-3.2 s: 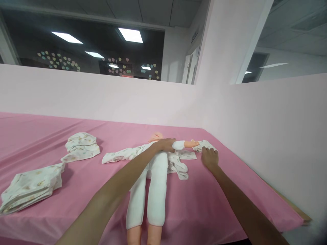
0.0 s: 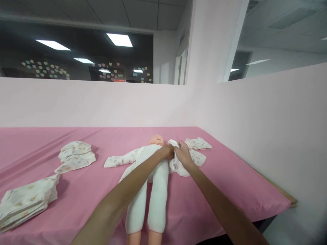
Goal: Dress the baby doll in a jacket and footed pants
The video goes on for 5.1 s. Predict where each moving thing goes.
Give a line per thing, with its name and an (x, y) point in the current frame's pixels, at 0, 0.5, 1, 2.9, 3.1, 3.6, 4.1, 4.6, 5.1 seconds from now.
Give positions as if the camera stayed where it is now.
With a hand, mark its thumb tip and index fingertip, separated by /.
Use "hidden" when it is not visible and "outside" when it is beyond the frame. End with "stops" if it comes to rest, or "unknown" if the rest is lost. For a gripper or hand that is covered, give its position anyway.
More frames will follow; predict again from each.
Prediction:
white printed baby jacket: (165, 158) (156, 158) stops
left hand: (175, 155)/(175, 155) (145, 153)/(142, 148) (139, 163)/(136, 167) (152, 139)/(151, 140) (152, 140)/(151, 141) (154, 142)/(154, 144) stops
right hand: (177, 146)/(177, 146) (182, 170)/(181, 172) (176, 166)/(180, 170) unknown

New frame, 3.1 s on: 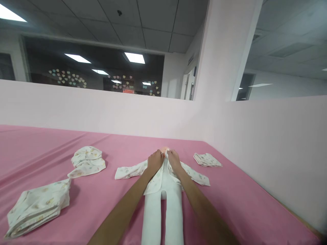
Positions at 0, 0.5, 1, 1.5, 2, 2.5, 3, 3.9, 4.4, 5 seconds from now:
left hand: (162, 153)/(160, 154) (163, 155)/(163, 156) (164, 155)/(164, 157) (164, 156)/(163, 157) (165, 157)/(163, 158) (164, 157)/(164, 158) (164, 157)/(165, 158) (163, 155)/(164, 157) (165, 164)/(163, 161) (162, 161)/(162, 164)
right hand: (169, 148)/(168, 152) (173, 153)/(170, 154) (171, 154)/(168, 156) (169, 156)/(166, 157) (169, 156)/(165, 155) (168, 157)/(164, 155) (167, 158)/(164, 157) (166, 159)/(163, 156) (172, 163)/(170, 159) (172, 162)/(169, 163)

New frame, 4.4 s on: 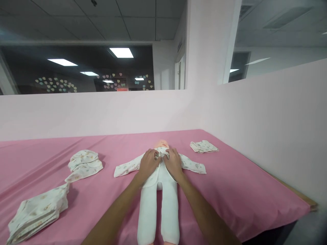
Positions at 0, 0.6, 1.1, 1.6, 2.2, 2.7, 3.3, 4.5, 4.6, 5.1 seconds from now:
left hand: (159, 156)/(158, 154) (157, 154)/(158, 157) (155, 155)/(155, 160) (158, 154)/(159, 154) (157, 154)/(158, 155) (158, 154)/(158, 155) (158, 155)/(159, 156) (159, 154)/(159, 155) (159, 155)/(159, 154) (159, 155)/(157, 151)
right hand: (166, 155)/(165, 151) (165, 153)/(163, 155) (165, 153)/(162, 155) (164, 153)/(162, 155) (162, 153)/(162, 158) (163, 154)/(161, 154) (161, 153)/(161, 154) (162, 155)/(161, 159) stops

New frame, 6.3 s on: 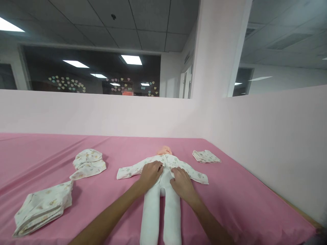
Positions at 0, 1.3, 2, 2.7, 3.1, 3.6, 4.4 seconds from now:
left hand: (161, 166)/(161, 170) (162, 167)/(161, 171) (162, 170)/(162, 172) (162, 167)/(162, 170) (161, 169)/(162, 170) (161, 170)/(162, 171) (156, 162)/(150, 170)
right hand: (177, 178)/(171, 175) (167, 165)/(164, 165) (164, 167)/(163, 166) (167, 171)/(163, 172) (168, 172)/(164, 172) (167, 172)/(164, 175) (176, 173)/(177, 178)

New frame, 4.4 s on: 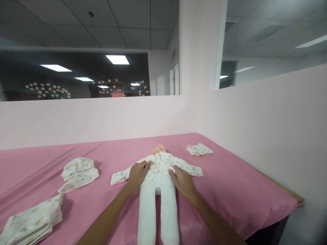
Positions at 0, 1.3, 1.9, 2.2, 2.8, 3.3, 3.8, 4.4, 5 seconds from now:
baby doll with white cloth body: (158, 178) (156, 172) (151, 164) (148, 165) (141, 169) stops
white printed baby jacket: (159, 164) (143, 159) (143, 153) (139, 155) (130, 159) stops
white baby pants with green print: (199, 150) (199, 150) (199, 150) (199, 150) (189, 148) (196, 170) (195, 167) (220, 183) (158, 209)
left hand: (150, 162)/(144, 170) (145, 159)/(145, 165) (143, 155)/(145, 156) (143, 156)/(145, 154) (142, 155)/(144, 154) (193, 165)/(178, 143) (166, 161)/(171, 165) (152, 145)/(151, 148) (180, 166)/(175, 163)
right hand: (171, 169)/(172, 175) (166, 158)/(169, 159) (160, 159)/(163, 153) (171, 157)/(172, 155) (193, 147)/(194, 151) (189, 143)/(200, 151) (210, 137)/(208, 134) (270, 85)/(267, 108) (182, 171)/(184, 167)

